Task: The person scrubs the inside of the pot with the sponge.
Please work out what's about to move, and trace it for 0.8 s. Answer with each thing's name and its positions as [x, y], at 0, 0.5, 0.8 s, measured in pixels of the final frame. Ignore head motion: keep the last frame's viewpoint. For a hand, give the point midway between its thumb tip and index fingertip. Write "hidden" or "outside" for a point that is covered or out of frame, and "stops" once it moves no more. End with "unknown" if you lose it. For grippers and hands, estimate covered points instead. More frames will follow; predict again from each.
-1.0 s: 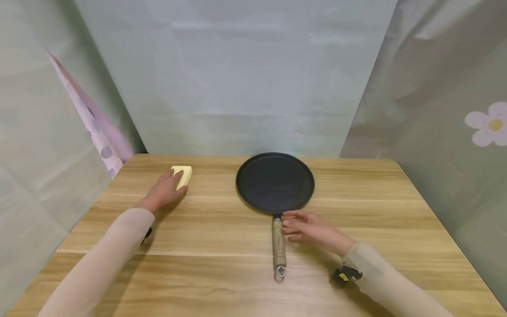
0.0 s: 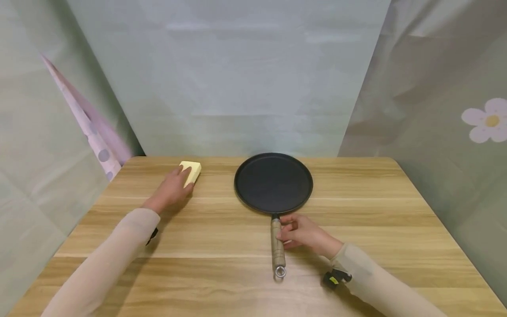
yellow sponge: [188, 173] [213, 166] [229, 162]
left hand: [182, 175] [206, 168] [223, 166]

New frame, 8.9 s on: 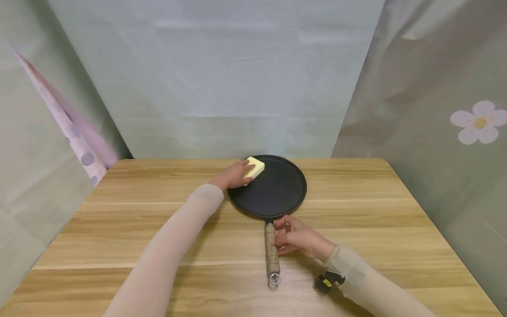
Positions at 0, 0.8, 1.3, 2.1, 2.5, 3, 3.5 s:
yellow sponge: [251, 169] [251, 178] [252, 183] [260, 193] [271, 197] [283, 198] [291, 191]
left hand: [245, 172] [244, 182] [246, 188] [255, 199] [265, 204] [276, 204] [284, 197]

